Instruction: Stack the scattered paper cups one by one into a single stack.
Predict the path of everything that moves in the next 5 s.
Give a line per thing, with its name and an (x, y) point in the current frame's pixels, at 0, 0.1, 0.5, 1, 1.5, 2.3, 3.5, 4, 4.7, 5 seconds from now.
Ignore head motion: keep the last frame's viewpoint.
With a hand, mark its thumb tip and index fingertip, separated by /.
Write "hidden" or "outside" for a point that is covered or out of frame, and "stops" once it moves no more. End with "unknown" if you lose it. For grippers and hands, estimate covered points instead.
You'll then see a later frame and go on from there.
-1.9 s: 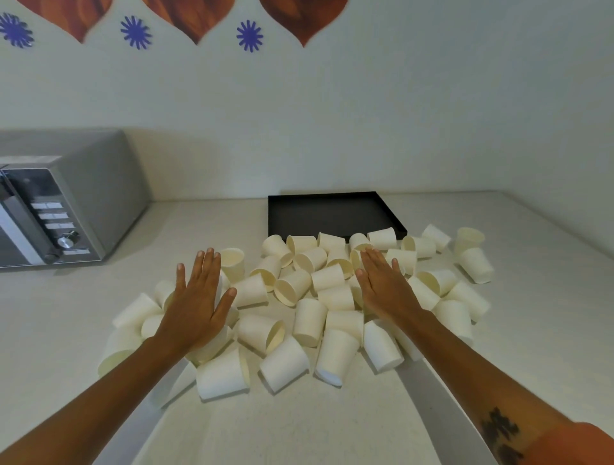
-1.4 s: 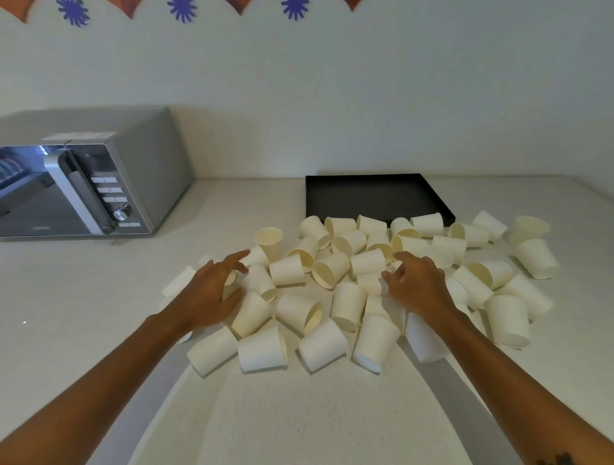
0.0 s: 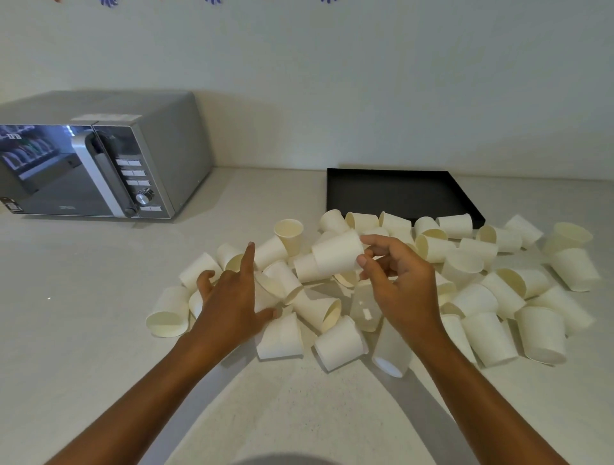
stack of white paper cups: hidden hidden hidden (238, 310) (261, 337) (308, 325) (277, 338) (271, 303) (280, 321) (351, 310)
white paper cup: (338, 253) (323, 256) (287, 272) hidden hidden hidden hidden hidden hidden hidden
white paper cup: (200, 271) (200, 271) (200, 271) (200, 271) (200, 271) (200, 271) (195, 260) (178, 253) hidden hidden
left hand: (286, 305)/(252, 241) (286, 305)/(251, 237) (287, 308)/(249, 230) (261, 329)/(223, 257) (279, 359)/(259, 287) (227, 372)/(207, 321) (188, 265)/(167, 237) (172, 273)/(160, 221) (270, 349)/(264, 274) (289, 373)/(282, 304)
right hand: (365, 259)/(368, 239) (350, 261)/(352, 241) (306, 279)/(304, 259) (268, 317)/(260, 298) (233, 355)/(265, 294) (291, 334)/(325, 286) (265, 361)/(300, 298) (260, 317)/(297, 269) (271, 339)/(304, 284) (349, 323)/(378, 280)

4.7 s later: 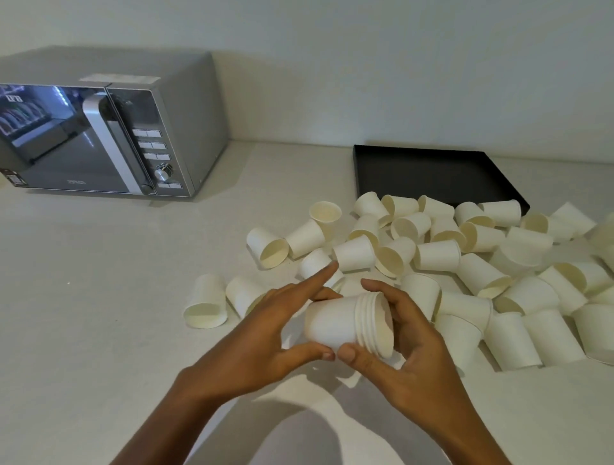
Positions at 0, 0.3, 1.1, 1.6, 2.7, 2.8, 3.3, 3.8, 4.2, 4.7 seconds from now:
stack of white paper cups: (349, 324) (430, 313) (373, 349) (379, 341) (347, 331) (350, 330) (368, 325) (347, 329) (355, 329) (362, 321)
white paper cup: (247, 295) (247, 295) (247, 295) (247, 295) (247, 295) (247, 295) (252, 294) (284, 311) (307, 313) hidden
left hand: (335, 353)/(323, 269) (343, 372)/(332, 299) (346, 366)/(319, 280) (222, 292)/(187, 272) (300, 307)/(311, 306) (281, 301)/(298, 300) (273, 287)/(232, 266) (300, 309)/(277, 280) (290, 294)/(292, 283) (282, 270)/(291, 264)
right hand: (350, 348)/(373, 282) (435, 331)/(456, 279) (381, 385)/(387, 305) (385, 378)/(395, 303) (337, 379)/(367, 297) (344, 374)/(373, 296) (358, 364)/(388, 298) (341, 375)/(370, 299) (346, 371)/(373, 298) (349, 358)/(376, 293)

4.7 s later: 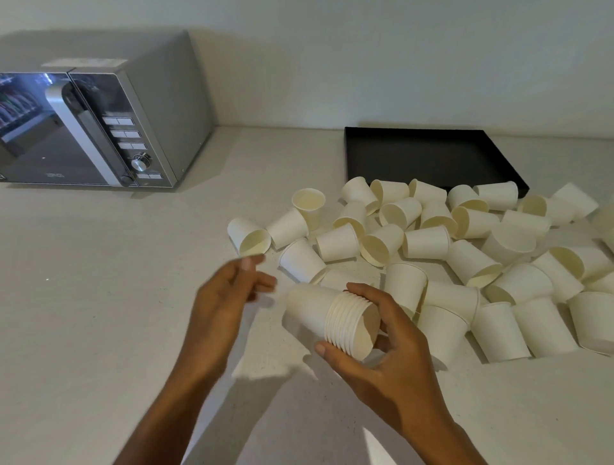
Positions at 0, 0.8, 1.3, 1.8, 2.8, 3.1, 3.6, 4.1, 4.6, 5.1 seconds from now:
stack of white paper cups: (334, 318) (336, 318) (328, 318) (360, 350) (482, 342) (471, 356) (418, 374) (444, 354) (447, 355) (456, 397)
white paper cup: (248, 237) (244, 244) (278, 284) hidden hidden hidden hidden hidden hidden hidden
white paper cup: (343, 279) (343, 279) (343, 279) (343, 279) (343, 279) (343, 279) (343, 279) (343, 279) (358, 326) hidden
left hand: (248, 265)/(263, 258) (242, 247)/(225, 214) (272, 301)/(265, 263) (310, 341)/(312, 309) (371, 364)/(345, 310) (358, 368)/(333, 309) (371, 380)/(353, 314) (348, 324)/(350, 260) (361, 344)/(357, 281) (423, 399)/(411, 323)
right hand: (318, 357)/(350, 288) (320, 357)/(355, 292) (311, 362)/(347, 292) (335, 391)/(373, 314) (473, 372)/(517, 305) (472, 389)/(502, 310) (423, 420)/(440, 325) (436, 399)/(461, 313) (434, 394)/(462, 317) (449, 445)/(472, 351)

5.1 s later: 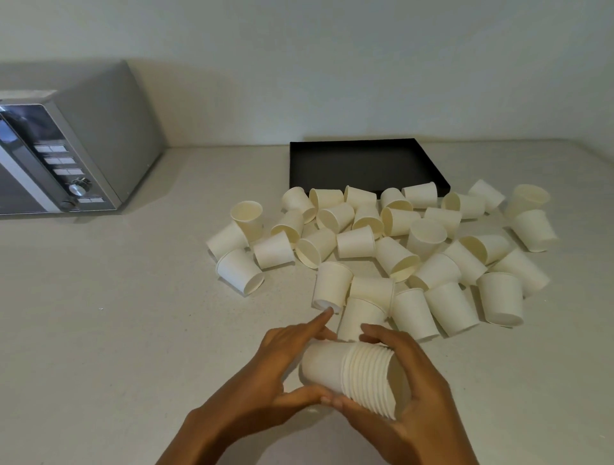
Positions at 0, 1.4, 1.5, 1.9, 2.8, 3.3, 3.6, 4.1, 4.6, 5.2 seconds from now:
stack of white paper cups: (353, 374) (415, 344) (413, 342) (418, 329) (355, 328) (326, 340) (336, 338) (339, 329) (351, 333) (335, 342)
white paper cup: (361, 320) (380, 351) hidden hidden hidden hidden hidden hidden hidden hidden
white paper cup: (332, 285) (332, 285) (332, 285) (332, 285) (289, 327) hidden hidden hidden hidden hidden
white paper cup: (241, 271) (241, 271) (241, 271) (241, 271) (241, 271) (241, 271) (242, 270) (241, 287) (273, 330) hidden
left hand: (332, 381)/(324, 314) (381, 375)/(366, 336) (380, 366)/(364, 324) (354, 299)/(311, 263) (276, 346)/(264, 293) (272, 332)/(261, 281) (258, 282)/(226, 247) (216, 290)/(225, 273) (254, 325)/(274, 312) (291, 347)/(304, 341)
right hand: (335, 415)/(363, 330) (434, 379)/(428, 298) (421, 381)/(424, 300) (415, 366)/(434, 287) (346, 357)/(378, 286) (316, 381)/(345, 305) (327, 379)/(356, 301) (328, 363)/(360, 290) (336, 372)/(368, 291) (327, 383)/(362, 297)

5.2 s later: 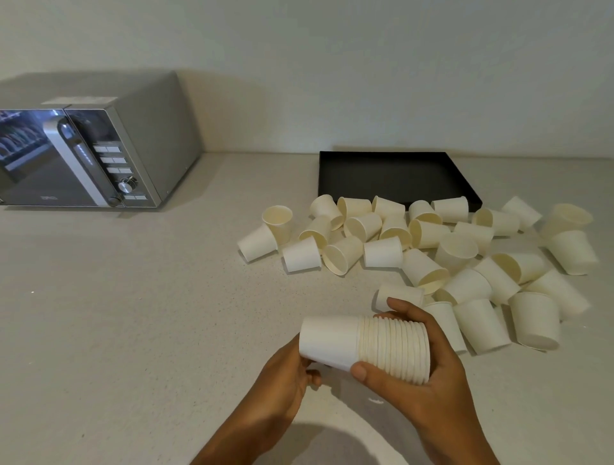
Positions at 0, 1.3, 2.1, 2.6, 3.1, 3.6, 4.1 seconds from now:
stack of white paper cups: (365, 347) (366, 320) (370, 314) (382, 312) (396, 305) (390, 337) (475, 345)
white paper cup: (257, 244) (281, 291) hidden hidden hidden hidden hidden
white paper cup: (301, 255) (301, 255) (301, 255) (302, 255) (310, 288) hidden hidden
left hand: (320, 349)/(331, 345) (272, 311)/(272, 270) (312, 288)/(308, 255) (301, 271)/(292, 240) (295, 299)/(292, 264) (338, 344)/(338, 298) (385, 309)/(386, 277)
right hand: (357, 385)/(393, 305) (355, 352)/(398, 286) (363, 344)/(404, 282) (378, 339)/(417, 281) (389, 328)/(435, 276) (390, 376)/(438, 302) (462, 379)/(519, 313)

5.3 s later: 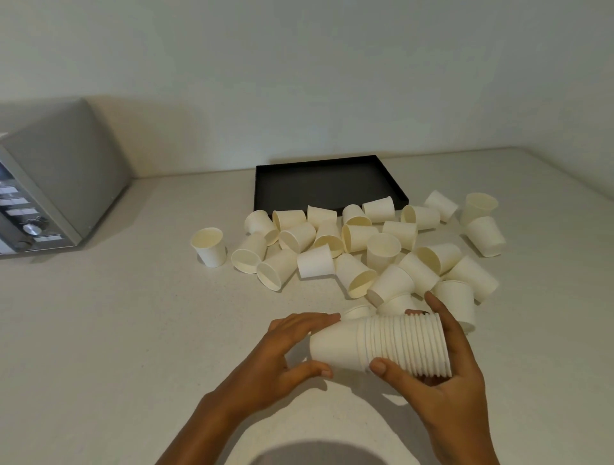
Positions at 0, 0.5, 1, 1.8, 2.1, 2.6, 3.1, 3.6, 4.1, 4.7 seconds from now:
stack of white paper cups: (381, 345) (430, 348) (468, 327) (459, 320) (488, 316) (516, 322) (504, 313) (490, 335) (579, 335) (597, 339)
white paper cup: (358, 313) (352, 344) (349, 331) hidden hidden hidden hidden hidden hidden hidden
white paper cup: (400, 306) (400, 306) (400, 306) (400, 306) (400, 306) (409, 319) (376, 317) hidden hidden hidden
left hand: (330, 365)/(327, 315) (377, 377)/(358, 305) (352, 332)/(332, 301) (391, 315)/(397, 303) (401, 311)/(397, 292) (424, 339)/(395, 293) (358, 321)/(372, 306) (412, 334)/(436, 329) (472, 316)/(440, 285) (476, 323)/(446, 287)
right hand: (377, 386)/(429, 299) (418, 377)/(485, 307) (457, 351)/(516, 290) (468, 351)/(491, 281) (496, 346)/(520, 281) (520, 346)/(559, 290) (507, 335)/(536, 279) (512, 366)/(523, 298) (596, 354)/outside outside

